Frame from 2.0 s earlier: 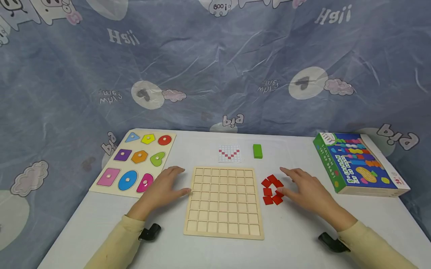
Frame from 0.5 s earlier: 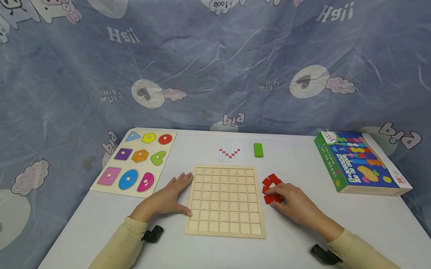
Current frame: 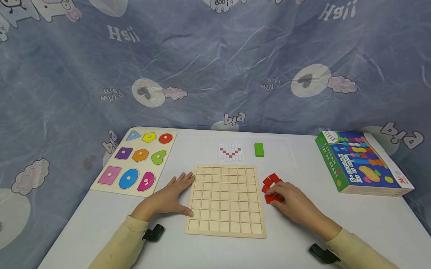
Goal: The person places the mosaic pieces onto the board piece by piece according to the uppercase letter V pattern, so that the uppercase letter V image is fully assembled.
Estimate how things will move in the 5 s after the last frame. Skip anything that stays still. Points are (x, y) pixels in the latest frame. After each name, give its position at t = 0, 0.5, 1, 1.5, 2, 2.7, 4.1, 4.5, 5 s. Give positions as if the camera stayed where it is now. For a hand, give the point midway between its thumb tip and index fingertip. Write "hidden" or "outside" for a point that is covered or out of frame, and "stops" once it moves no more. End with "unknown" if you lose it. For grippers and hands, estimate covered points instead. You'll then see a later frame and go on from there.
red square mosaic tile: (269, 199) (270, 199) (270, 199) (267, 196) (259, 196) (245, 201) (227, 213) stops
right hand: (274, 200) (275, 201) (274, 200) (271, 196) (264, 196) (250, 201) (232, 213) (230, 215) (229, 217)

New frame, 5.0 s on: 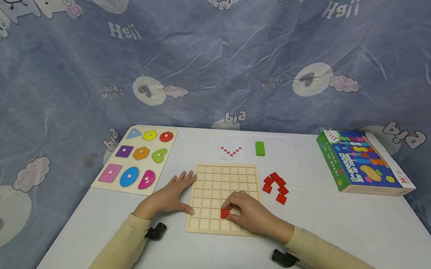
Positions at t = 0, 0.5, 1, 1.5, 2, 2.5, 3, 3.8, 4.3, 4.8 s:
right hand: (229, 215) (229, 216) (228, 215) (233, 211) (243, 206) (259, 195) (270, 189) stops

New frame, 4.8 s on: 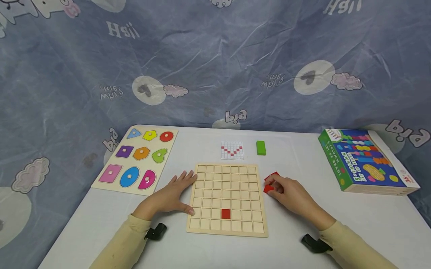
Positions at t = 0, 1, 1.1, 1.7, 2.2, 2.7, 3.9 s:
red square mosaic tile: (268, 188) (261, 189) (260, 189) (248, 192) (238, 195) (228, 200) (217, 203)
right hand: (271, 189) (266, 189) (266, 189) (253, 192) (243, 195) (233, 199) (222, 204)

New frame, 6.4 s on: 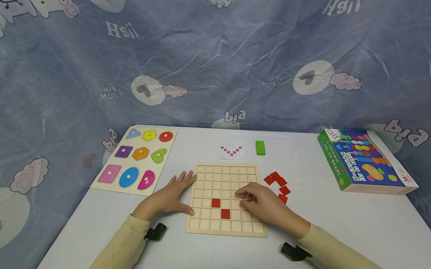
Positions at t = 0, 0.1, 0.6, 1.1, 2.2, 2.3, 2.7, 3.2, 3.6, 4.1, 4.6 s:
red square mosaic tile: (283, 199) (283, 199) (283, 199) (283, 199) (279, 198) (279, 198) (277, 197) (275, 195) (268, 192) (258, 191) (248, 191)
right hand: (243, 199) (247, 199) (264, 196) (280, 195) (283, 199) (283, 200) (281, 199) (280, 195) (273, 191) (264, 191) (253, 191)

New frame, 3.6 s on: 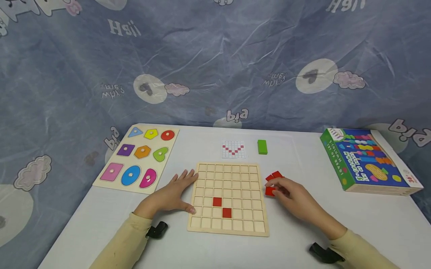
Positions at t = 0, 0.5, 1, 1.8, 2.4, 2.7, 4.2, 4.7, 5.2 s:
red square mosaic tile: (270, 191) (260, 190) (250, 191) (232, 192) (220, 190) (215, 191) (208, 192) stops
right hand: (275, 191) (265, 190) (255, 190) (237, 190) (225, 188) (220, 189) (212, 192) (212, 191) (216, 190)

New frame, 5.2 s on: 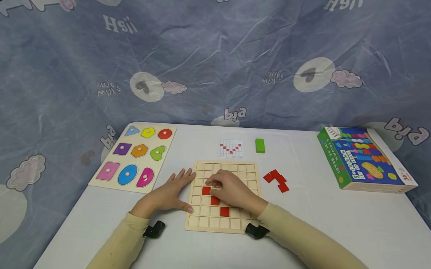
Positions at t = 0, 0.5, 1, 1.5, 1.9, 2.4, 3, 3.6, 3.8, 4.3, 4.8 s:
red square mosaic tile: (284, 188) (284, 188) (284, 188) (284, 188) (284, 188) (282, 188) (279, 190) (276, 188) (274, 186) (264, 184) (253, 184)
right hand: (214, 189) (224, 189) (243, 190) (262, 192) (281, 188) (287, 187) (282, 191) (279, 189) (278, 187) (269, 186) (259, 185)

